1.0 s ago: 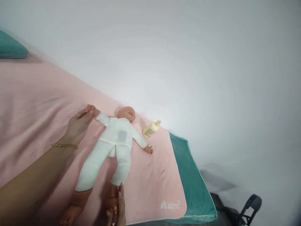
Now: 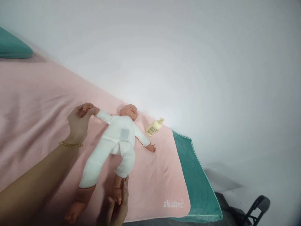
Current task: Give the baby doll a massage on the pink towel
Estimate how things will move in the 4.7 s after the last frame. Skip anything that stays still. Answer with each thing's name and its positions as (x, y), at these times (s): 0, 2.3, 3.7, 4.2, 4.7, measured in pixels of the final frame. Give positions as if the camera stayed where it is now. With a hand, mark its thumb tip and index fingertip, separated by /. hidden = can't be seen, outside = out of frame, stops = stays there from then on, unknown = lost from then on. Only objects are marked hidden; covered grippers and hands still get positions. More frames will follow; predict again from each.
right hand: (113, 196)/(125, 180) (123, 185)/(130, 171) (116, 197)/(124, 181) (107, 200)/(115, 185) (130, 171)/(139, 159)

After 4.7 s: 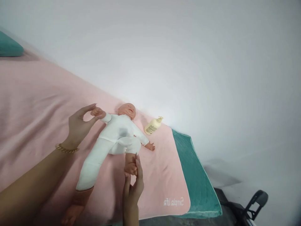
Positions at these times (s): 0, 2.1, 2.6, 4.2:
left hand: (100, 114)/(95, 105) (106, 117)/(103, 113) (116, 134)/(119, 133) (102, 112)/(101, 109)
right hand: (129, 171)/(137, 159) (119, 189)/(125, 176) (126, 157)/(130, 146) (112, 201)/(119, 187)

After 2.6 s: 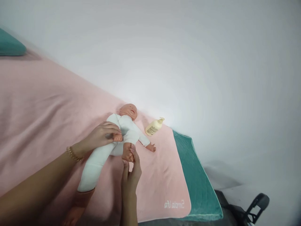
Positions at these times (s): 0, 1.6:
left hand: (117, 135)/(120, 134) (103, 113)/(102, 109)
right hand: (127, 159)/(131, 147) (112, 202)/(119, 188)

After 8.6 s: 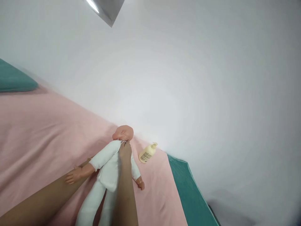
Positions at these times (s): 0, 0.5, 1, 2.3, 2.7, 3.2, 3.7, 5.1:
baby doll with white cloth body: (112, 166) (111, 163) (114, 160) stops
right hand: (121, 137)/(125, 137) (123, 140)/(125, 140) (133, 168)/(125, 166) (124, 168)/(116, 168) (127, 169)/(119, 167) (125, 168)/(118, 166) (125, 167)/(120, 163) (130, 147)/(124, 148)

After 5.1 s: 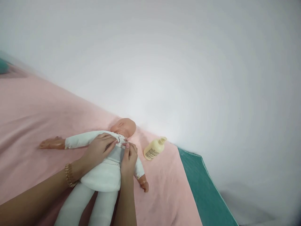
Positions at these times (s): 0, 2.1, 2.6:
right hand: (129, 144)/(121, 145) (114, 168)/(104, 185) (120, 161)/(109, 173)

